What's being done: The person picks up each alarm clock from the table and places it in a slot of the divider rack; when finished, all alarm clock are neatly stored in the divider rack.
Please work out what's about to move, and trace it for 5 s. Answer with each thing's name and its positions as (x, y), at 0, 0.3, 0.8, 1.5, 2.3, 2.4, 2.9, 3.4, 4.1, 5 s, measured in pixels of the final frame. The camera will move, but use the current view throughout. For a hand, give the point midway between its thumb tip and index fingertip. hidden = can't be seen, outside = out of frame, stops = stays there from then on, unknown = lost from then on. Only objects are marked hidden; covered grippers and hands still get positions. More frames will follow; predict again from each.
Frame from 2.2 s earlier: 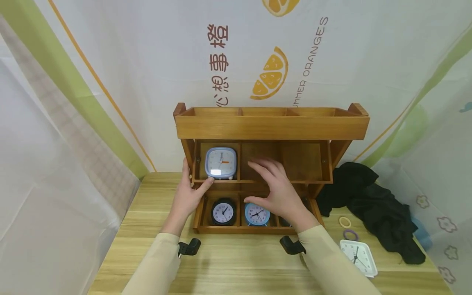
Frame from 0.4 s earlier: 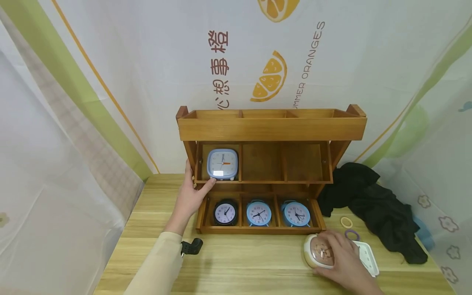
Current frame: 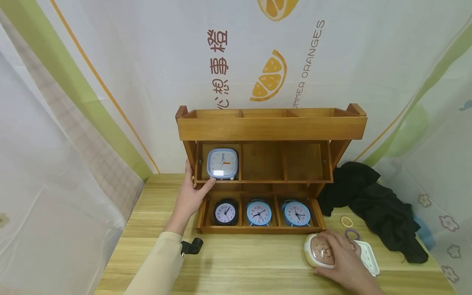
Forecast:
cream alarm clock with brown face: (319, 251) (320, 253) (321, 254) (321, 214) (299, 180) (295, 176) (279, 170) (266, 165) (258, 164) (259, 164)
right hand: (314, 255) (314, 255) (314, 255) (315, 219) (293, 185) (290, 181) (273, 174) (259, 169) (250, 167) (251, 168)

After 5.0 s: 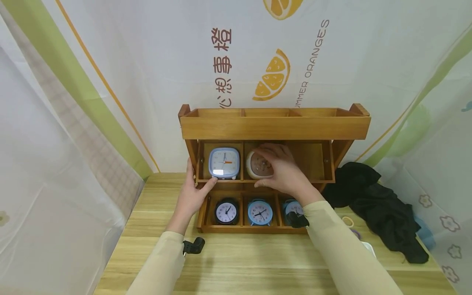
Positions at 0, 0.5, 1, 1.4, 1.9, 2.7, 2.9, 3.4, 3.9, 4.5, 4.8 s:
white square alarm clock: (367, 250) (367, 250) (367, 250) (367, 250) (367, 250) (369, 259) (366, 260) (375, 238) (377, 214) (340, 181) (328, 171)
right hand: (253, 168) (268, 178) (298, 203) (329, 231) (342, 253) (351, 257) (349, 255) (349, 234) (347, 212) (324, 183) (315, 175)

